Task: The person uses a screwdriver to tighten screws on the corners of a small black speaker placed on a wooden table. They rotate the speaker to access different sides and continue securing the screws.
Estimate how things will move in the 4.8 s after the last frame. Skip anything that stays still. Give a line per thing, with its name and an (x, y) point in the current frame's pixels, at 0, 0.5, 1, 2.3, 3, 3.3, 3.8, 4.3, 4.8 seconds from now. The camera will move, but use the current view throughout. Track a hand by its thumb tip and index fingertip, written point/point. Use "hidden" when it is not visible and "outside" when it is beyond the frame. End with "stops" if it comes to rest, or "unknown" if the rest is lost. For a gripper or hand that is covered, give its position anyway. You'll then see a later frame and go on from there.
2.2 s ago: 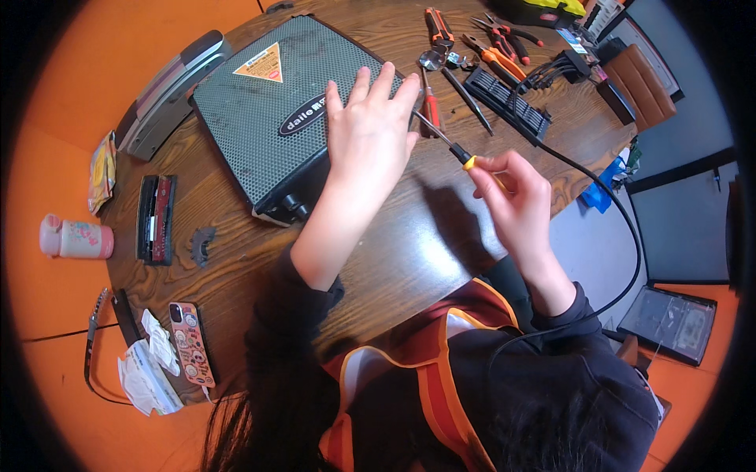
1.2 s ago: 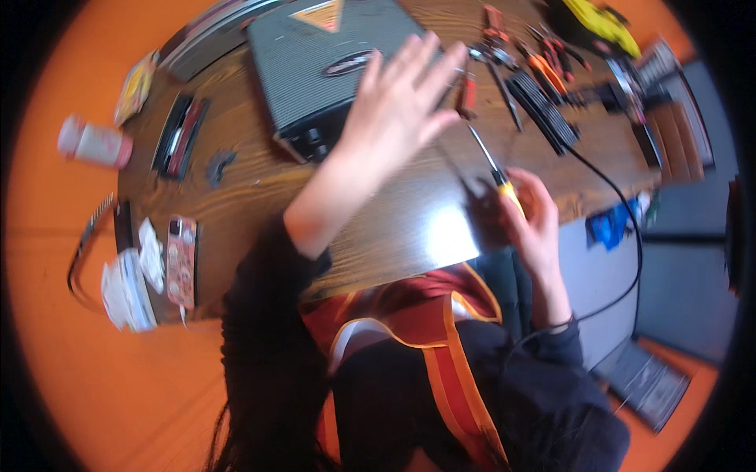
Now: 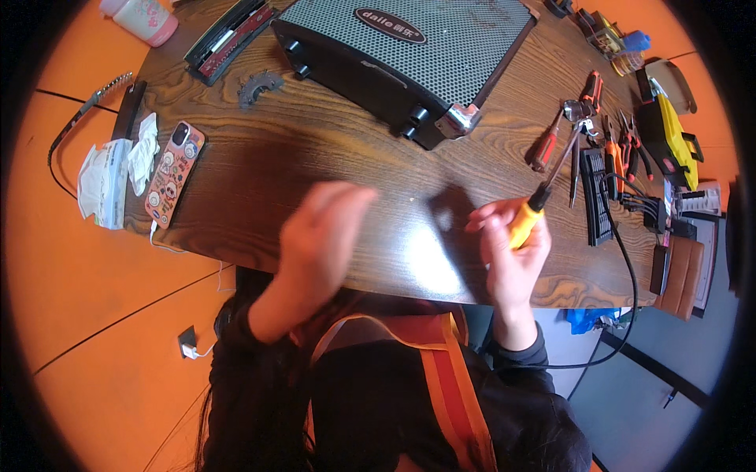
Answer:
yellow-handled screwdriver: (539, 199) (502, 213) (532, 144) (531, 149) (533, 149) (532, 149) (546, 147) (539, 131) (545, 131)
small silver screw: hidden (438, 234) (483, 174) (483, 186) (484, 187) (482, 187) (489, 168) (469, 140) (468, 132)
left hand: (353, 210)/(365, 188) (424, 261)/(444, 238) (420, 153)/(454, 131) (407, 134)/(446, 102) (404, 135)/(441, 100) (405, 135)/(441, 102) (418, 134)/(449, 107) (432, 134)/(466, 108) (441, 139)/(470, 113)
right hand: (481, 220)/(495, 215) (442, 240)/(468, 236) (489, 167)/(506, 167) (489, 183)/(508, 178) (490, 183)/(509, 178) (489, 182)/(507, 178) (498, 169)/(516, 168) (482, 148)/(506, 144) (475, 141)/(506, 142)

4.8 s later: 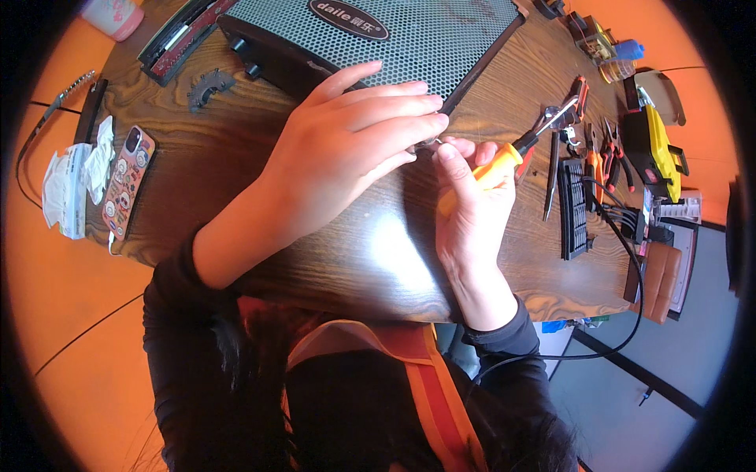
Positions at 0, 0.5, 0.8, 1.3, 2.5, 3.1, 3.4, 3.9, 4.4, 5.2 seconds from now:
yellow-handled screwdriver: (523, 144) (525, 146) (525, 140) (529, 138) (516, 213) (495, 215) (494, 213) (493, 206) (485, 211) (478, 211)
left hand: (402, 149)/(437, 121) (406, 148)/(440, 120) (406, 146)/(439, 120) (406, 147)/(437, 119) (420, 151)/(436, 122) (415, 155)/(437, 121) unknown
right hand: (442, 152)/(478, 153) (441, 155)/(478, 156) (441, 151)/(479, 154) (440, 150)/(478, 149) (497, 228)/(523, 203) (485, 235)/(509, 221) (482, 233)/(507, 219) (488, 229)/(505, 212) (492, 238)/(501, 218) (488, 244)/(495, 215)

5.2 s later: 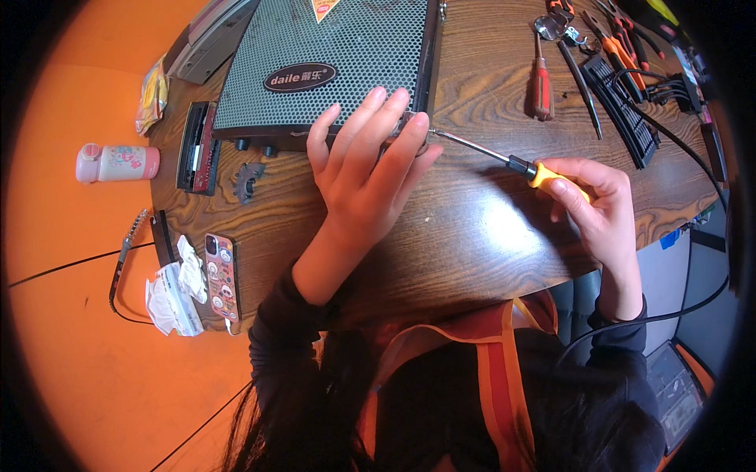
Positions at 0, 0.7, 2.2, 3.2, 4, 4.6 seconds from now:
yellow-handled screwdriver: (523, 168) (526, 156) (523, 152) (531, 159) (558, 70) (577, 75)
right hand: (547, 196)/(541, 163) (555, 180)/(567, 161) (548, 177)/(549, 146) (550, 182)/(552, 148) (573, 79)/(545, 80) (593, 81)/(563, 102)

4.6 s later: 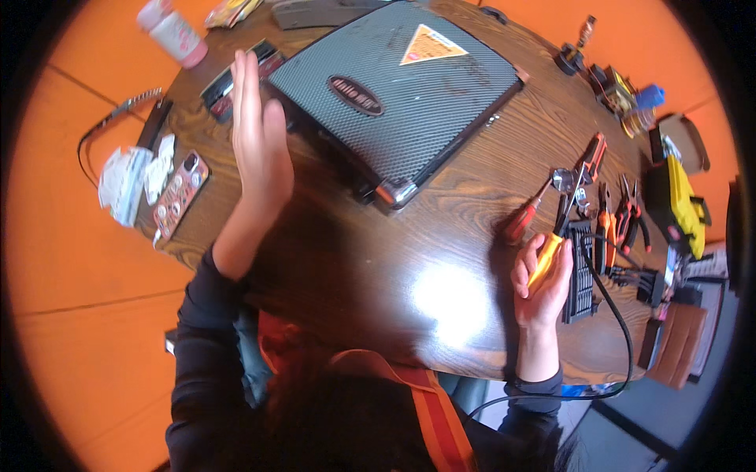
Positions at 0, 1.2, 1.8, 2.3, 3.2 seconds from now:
yellow-handled screwdriver: (560, 227) hidden (574, 221) (600, 227) (581, 220)
black speaker with mesh grille: (396, 97) (401, 93) (442, 107) (457, 106) (455, 105)
left hand: (279, 105)/(256, 59) (298, 93)/(280, 67) (396, 188)/(350, 120) (399, 207)/(344, 130) (404, 215)/(355, 141)
right hand: (570, 238)/(534, 239) (529, 193)/(522, 185) (568, 217)/(554, 226) (594, 244)/(579, 209) (578, 238)/(555, 210)

